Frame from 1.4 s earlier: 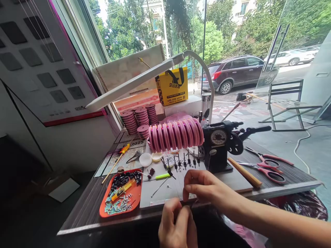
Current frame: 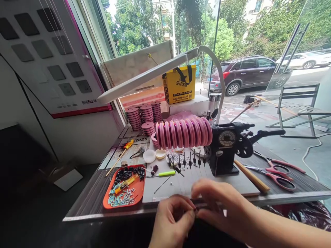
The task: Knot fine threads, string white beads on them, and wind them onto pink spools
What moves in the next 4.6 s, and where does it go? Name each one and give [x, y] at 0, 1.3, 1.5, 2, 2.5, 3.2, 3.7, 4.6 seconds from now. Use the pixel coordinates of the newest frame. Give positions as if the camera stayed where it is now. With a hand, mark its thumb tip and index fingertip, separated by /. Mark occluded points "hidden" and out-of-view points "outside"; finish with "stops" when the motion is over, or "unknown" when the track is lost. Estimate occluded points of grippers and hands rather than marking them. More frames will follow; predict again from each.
small metal swivel connector: [196, 210] [183, 204] [181, 203] [195, 214] hidden hidden hidden hidden
left hand: [194, 212]/[196, 220] [197, 216]/[195, 220] [181, 209]/[190, 208] [192, 216]/[189, 214] [184, 216]/[196, 214] [189, 213]/[193, 218] [190, 224]/[189, 218] [183, 217]/[192, 221]
right hand: [196, 208]/[191, 206] [199, 233]/[199, 242] [181, 198]/[185, 204] [203, 232]/[203, 238] [178, 190]/[185, 196] [185, 211]/[192, 223] [200, 235]/[197, 241] [178, 200]/[183, 204]

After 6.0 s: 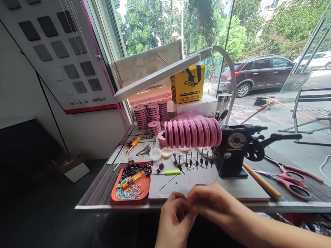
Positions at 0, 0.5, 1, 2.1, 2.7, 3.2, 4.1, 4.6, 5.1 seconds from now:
fine pink thread: hidden hidden hidden [224, 204] [225, 200] [223, 195] [225, 194] [223, 196] [223, 196]
small metal swivel connector: hidden hidden [204, 224] [222, 239] [224, 245] [221, 244] [219, 242] [216, 236] [217, 237]
left hand: [197, 207]/[195, 218] [190, 213]/[196, 224] [204, 227]/[203, 237] [224, 244]/outside outside/[223, 247] [220, 243]/[217, 242] [224, 242]/[215, 247] [221, 241]/[214, 241] unknown
right hand: [192, 208]/[194, 216] [186, 202]/[189, 206] [206, 214]/[205, 224] unknown

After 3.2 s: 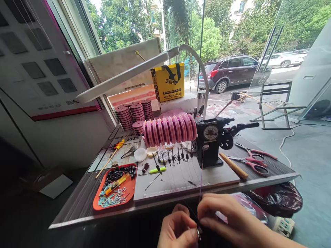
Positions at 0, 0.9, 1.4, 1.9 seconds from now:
small metal swivel connector: [199, 234] [197, 233] [195, 228] [196, 228]
right hand: [198, 219]/[203, 227] [198, 224]/[203, 234] [204, 238]/[204, 238] [203, 237]/[206, 237]

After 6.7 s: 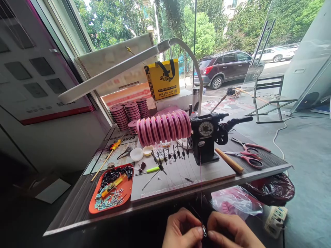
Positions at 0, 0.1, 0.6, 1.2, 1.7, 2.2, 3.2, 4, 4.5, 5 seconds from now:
small metal swivel connector: [204, 231] [203, 230] [202, 228] [204, 225] [202, 223] [201, 224] [203, 224] [206, 225] hidden hidden
left hand: [206, 229]/[202, 232] [206, 229]/[202, 232] [203, 227]/[201, 228] [203, 229]/[203, 232] [204, 228]/[201, 236] [205, 229]/[201, 240] [203, 226]/[200, 231] [207, 227]/[203, 231] unknown

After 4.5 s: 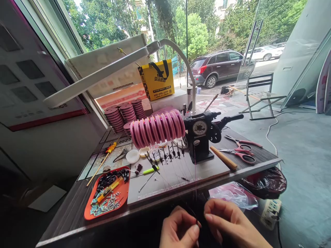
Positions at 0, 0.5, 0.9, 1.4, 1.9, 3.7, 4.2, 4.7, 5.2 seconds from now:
right hand: [205, 216]/[208, 222] [194, 221]/[198, 225] [189, 221]/[195, 223] [190, 223]/[194, 223] [188, 222]/[190, 221] [189, 222]/[191, 219] [191, 219]/[193, 219] [192, 218]/[194, 221] [201, 220]/[209, 232]

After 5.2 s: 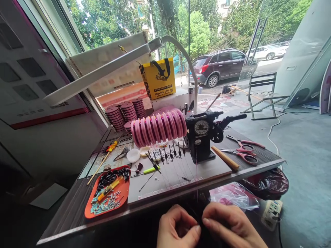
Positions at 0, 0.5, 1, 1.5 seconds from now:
left hand: [197, 227]/[194, 229] [202, 227]/[195, 230] [197, 214]/[201, 231] [199, 216]/[197, 230]
right hand: [202, 221]/[210, 233] [204, 216]/[211, 229] [204, 215]/[210, 229] [199, 213]/[207, 226]

